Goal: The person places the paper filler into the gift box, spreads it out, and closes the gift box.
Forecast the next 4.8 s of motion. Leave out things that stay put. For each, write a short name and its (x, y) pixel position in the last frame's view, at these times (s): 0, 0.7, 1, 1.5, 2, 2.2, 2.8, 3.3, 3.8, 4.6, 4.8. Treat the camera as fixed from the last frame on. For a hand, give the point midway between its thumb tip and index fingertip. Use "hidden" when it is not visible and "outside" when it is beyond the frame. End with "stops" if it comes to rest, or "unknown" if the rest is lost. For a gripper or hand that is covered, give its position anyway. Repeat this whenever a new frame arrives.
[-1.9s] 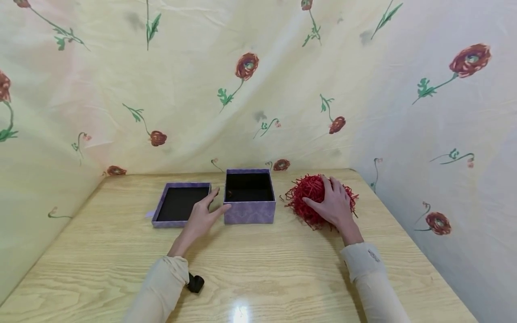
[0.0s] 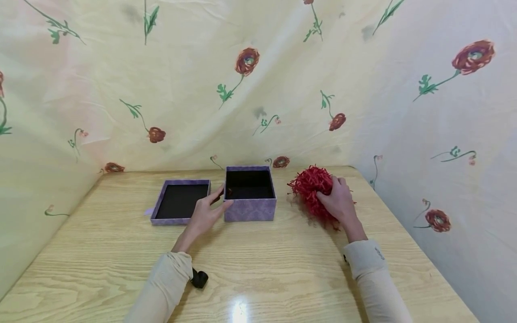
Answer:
red shredded paper filler: (316, 191) (307, 179) (298, 175) (282, 165) (265, 164) (260, 166) (252, 173) (248, 175) (246, 179) (244, 182) (242, 182)
right hand: (333, 185) (323, 171) (315, 167) (299, 158) (282, 156) (277, 158) (266, 166) (261, 171) (255, 176) (250, 179) (248, 175)

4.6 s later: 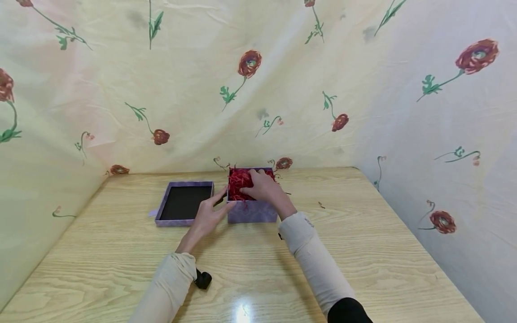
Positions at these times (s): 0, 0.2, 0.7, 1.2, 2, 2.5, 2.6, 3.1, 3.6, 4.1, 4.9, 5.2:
right hand: (253, 180) (251, 176) (241, 181) (241, 184) (243, 185) (246, 175) (249, 176) (252, 182) unknown

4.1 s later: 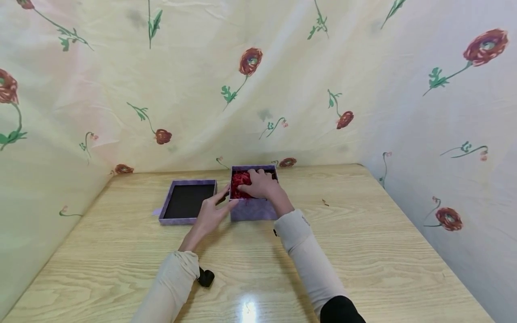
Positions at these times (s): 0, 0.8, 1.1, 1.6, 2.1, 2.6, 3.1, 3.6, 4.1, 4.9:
right hand: (252, 178) (259, 193) (255, 195) (252, 192) (242, 194) (244, 190) (284, 176) (323, 189) (335, 199) (333, 205)

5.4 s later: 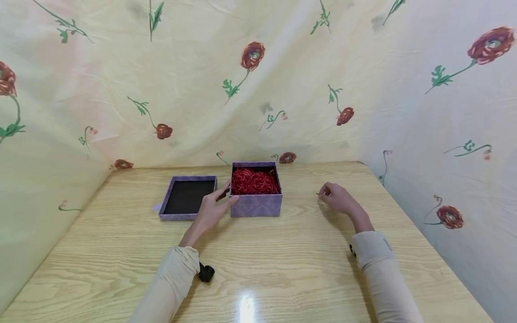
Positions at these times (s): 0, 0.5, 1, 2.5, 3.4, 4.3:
single red paper strand: (319, 194) (290, 178) hidden hidden hidden hidden
left hand: (242, 188) (242, 188) (242, 188) (237, 186) (186, 183) (174, 193)
right hand: (328, 196) (298, 181) (275, 181) (269, 178) (228, 182) (214, 194)

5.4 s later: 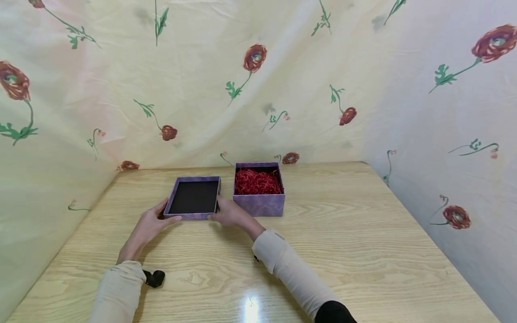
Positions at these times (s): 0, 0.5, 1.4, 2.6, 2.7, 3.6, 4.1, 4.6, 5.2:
purple gift box lid with bow: (193, 197) (193, 197) (191, 197) (192, 182) (193, 180) (229, 166) (244, 161) (253, 154) (249, 151)
left hand: (182, 206) (183, 206) (180, 205) (179, 193) (180, 191) (216, 177) (232, 172) (240, 167) (230, 150)
right hand: (217, 205) (216, 204) (215, 204) (217, 188) (218, 187) (256, 173) (270, 167) (280, 159) (279, 155)

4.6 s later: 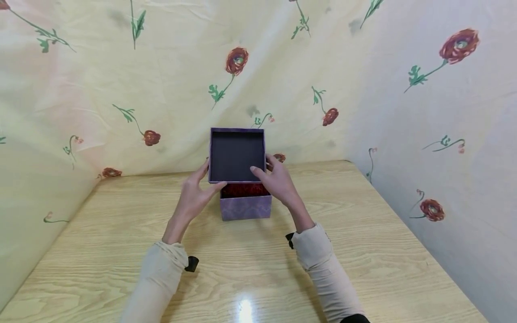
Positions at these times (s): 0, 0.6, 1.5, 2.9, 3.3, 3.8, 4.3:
purple gift box lid with bow: (238, 156) (234, 153) (243, 154) (244, 174) (245, 176) (244, 179) (244, 181)
left hand: (225, 169) (215, 153) (221, 159) (233, 183) (234, 185) (234, 187) (234, 190)
right hand: (265, 160) (264, 156) (280, 153) (274, 182) (274, 185) stops

